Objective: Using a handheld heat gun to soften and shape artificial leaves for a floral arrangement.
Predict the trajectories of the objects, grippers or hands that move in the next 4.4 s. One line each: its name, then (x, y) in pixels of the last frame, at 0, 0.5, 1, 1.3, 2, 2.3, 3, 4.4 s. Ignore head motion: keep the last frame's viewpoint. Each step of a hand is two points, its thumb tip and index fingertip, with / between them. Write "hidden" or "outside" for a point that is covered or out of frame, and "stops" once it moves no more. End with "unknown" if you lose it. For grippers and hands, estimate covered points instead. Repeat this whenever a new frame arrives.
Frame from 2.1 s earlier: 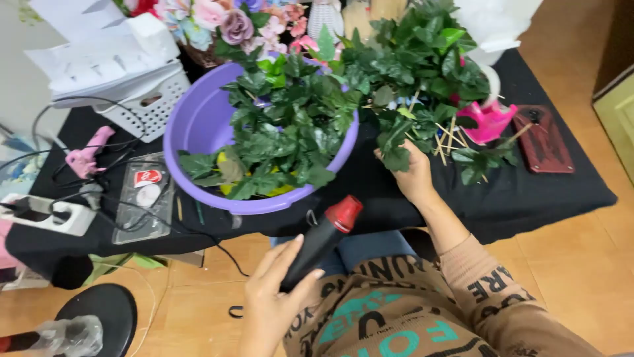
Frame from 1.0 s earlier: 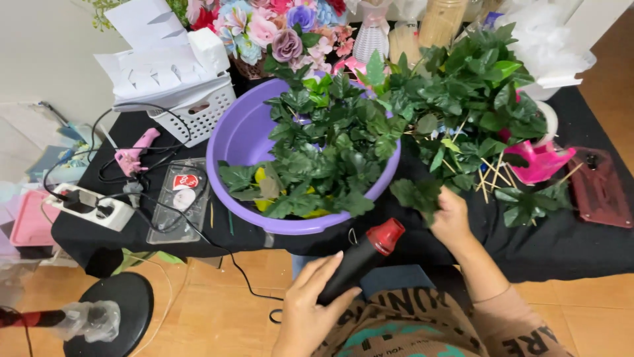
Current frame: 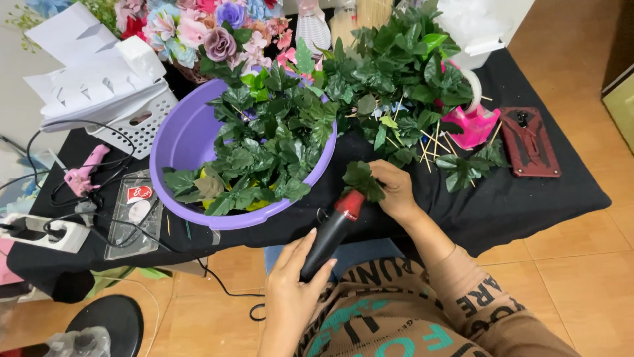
black and red heat gun: (331, 234) (333, 244) (343, 234) (332, 249) (321, 237) (325, 239) (322, 241) (317, 239)
green leaf sprig on a stick: (363, 180) (369, 172) (359, 185) (363, 175) (363, 174) (362, 160) (360, 154) (353, 160)
left hand: (330, 262)/(314, 229) (330, 272)/(313, 237) (340, 261)/(325, 228) (329, 278)/(313, 242) (321, 267)/(304, 233) (324, 269)/(306, 234) (323, 270)/(305, 236) (318, 270)/(299, 237)

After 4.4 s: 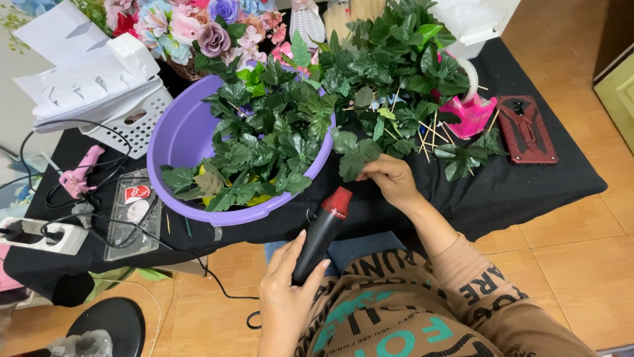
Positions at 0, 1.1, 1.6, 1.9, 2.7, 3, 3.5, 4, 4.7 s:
green leaf sprig on a stick: (355, 154) (354, 154) (363, 154) (364, 176) (367, 144) (368, 141) (366, 147) (359, 153) (357, 159)
right hand: (368, 169)/(361, 172) (364, 170)/(359, 174) (368, 168)/(367, 168) (363, 172)/(361, 162) (366, 168)/(366, 160) (370, 166)/(365, 161) (369, 167)/(365, 156) (369, 166)/(359, 170) (369, 169)/(371, 163)

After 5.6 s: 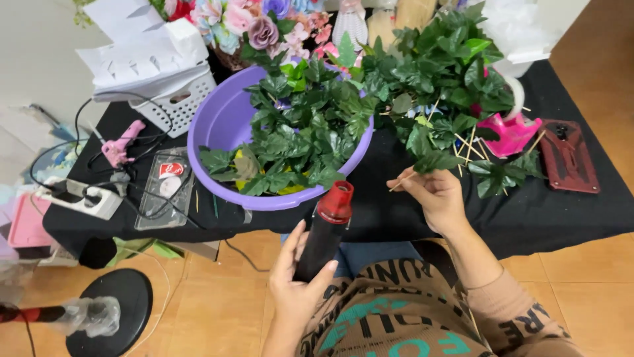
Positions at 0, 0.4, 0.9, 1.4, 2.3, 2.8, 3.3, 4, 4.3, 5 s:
black and red heat gun: (324, 232) (290, 241) (250, 238) (247, 230) (250, 233) (252, 232) (255, 232) (257, 233) (258, 234) (303, 257)
green leaf sprig on a stick: (431, 157) (403, 84) (244, 71) (234, 100) (252, 136) (255, 52) (251, 48) (254, 63) (251, 72) (248, 71)
left hand: (334, 261)/(300, 224) (297, 267)/(268, 240) (259, 260)/(229, 239) (257, 251)/(227, 227) (260, 254)/(231, 229) (261, 253)/(233, 228) (263, 253)/(236, 228) (264, 254)/(236, 229) (266, 256)/(238, 231) (315, 282)/(286, 251)
right hand: (407, 183)/(406, 176) (370, 121)/(366, 113) (239, 89)/(242, 81) (240, 102)/(207, 71) (236, 126)/(229, 131) (246, 47)/(237, 43) (244, 43)/(238, 38) (250, 67)/(243, 69) (255, 63)/(235, 65) (478, 143)/(476, 129)

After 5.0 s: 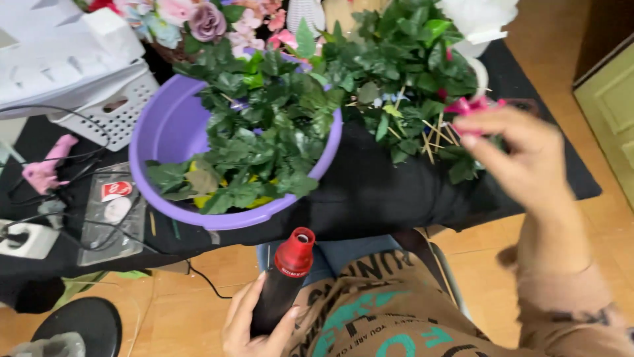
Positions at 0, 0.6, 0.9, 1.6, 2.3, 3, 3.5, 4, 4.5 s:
black and red heat gun: (283, 281) (335, 262) (331, 263) (322, 269) (319, 273) (316, 276) (321, 259) (334, 250) (326, 250)
green leaf sprig on a stick: hidden (469, 163) (469, 163) (469, 151) (407, 170) (384, 177) (363, 176) (349, 201) (361, 190)
green leaf sprig on a stick: hidden hidden hidden (431, 171) (436, 187) stops
left hand: (300, 307)/(263, 278) (345, 289)/(318, 256) (341, 294)/(315, 258) (334, 297)/(305, 262) (328, 301)/(303, 267) (326, 304)/(300, 272) (325, 288)/(300, 255) (332, 279)/(313, 243) (325, 278)/(304, 244)
right hand: (462, 140)/(459, 125) (502, 171)/(501, 170) (491, 163)/(490, 141) (460, 140)/(462, 136) (441, 146)/(431, 140) (381, 166)/(373, 167) (360, 192)/(354, 191) (360, 195)/(352, 195) (359, 198)/(352, 192)

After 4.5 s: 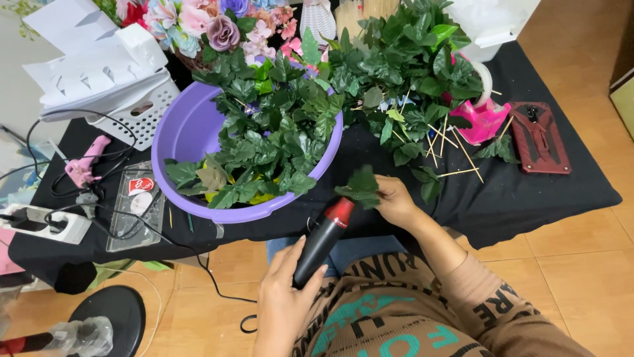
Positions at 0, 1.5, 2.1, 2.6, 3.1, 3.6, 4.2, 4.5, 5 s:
black and red heat gun: (323, 242) (323, 245) (313, 251) (322, 257) (322, 255) (321, 257) (321, 253) (318, 256) (317, 258)
green leaf sprig on a stick: (361, 187) (357, 189) (357, 175) (357, 177) (356, 164) (365, 163) (357, 162) stops
left hand: (320, 268)/(303, 236) (324, 272)/(305, 238) (316, 276)/(297, 246) (323, 284)/(306, 248) (323, 282)/(305, 247) (323, 285)/(305, 250) (324, 282)/(304, 245) (323, 283)/(300, 248) (321, 285)/(300, 250)

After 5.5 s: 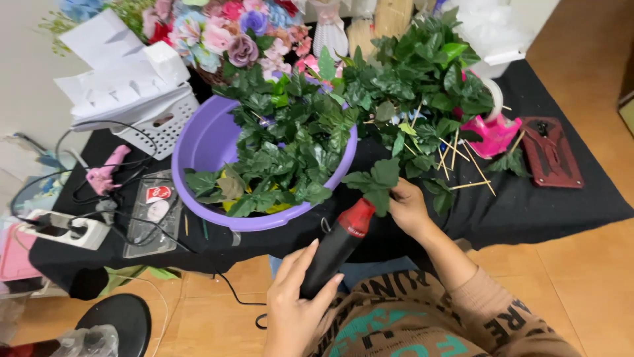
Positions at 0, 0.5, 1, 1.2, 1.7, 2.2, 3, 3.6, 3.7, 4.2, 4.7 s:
black and red heat gun: (338, 247) (353, 246) (347, 251) (351, 255) (345, 256) (333, 255) (333, 250) (349, 248) (346, 250) (362, 254) (355, 256)
green leaf sprig on a stick: (374, 183) (376, 189) (379, 181) (377, 180) (374, 164) (367, 171) (374, 184) (377, 189) (378, 184) (378, 192) (374, 191)
left hand: (336, 275)/(317, 240) (350, 274)/(332, 237) (349, 281)/(329, 244) (350, 283)/(332, 246) (346, 283)/(327, 247) (340, 282)/(315, 249) (337, 276)/(313, 242) (347, 275)/(328, 239) (345, 278)/(325, 241) (362, 282)/(345, 244) (356, 284)/(337, 245)
right hand: (376, 193)/(372, 185) (379, 196)/(375, 192) (375, 198)/(370, 189) (373, 199)/(368, 191) (374, 198)/(371, 185) (373, 197)/(368, 198) (373, 200)/(369, 189) (375, 198)/(374, 203) (378, 196)/(375, 198) (375, 198)/(371, 190) (374, 200)/(378, 202)

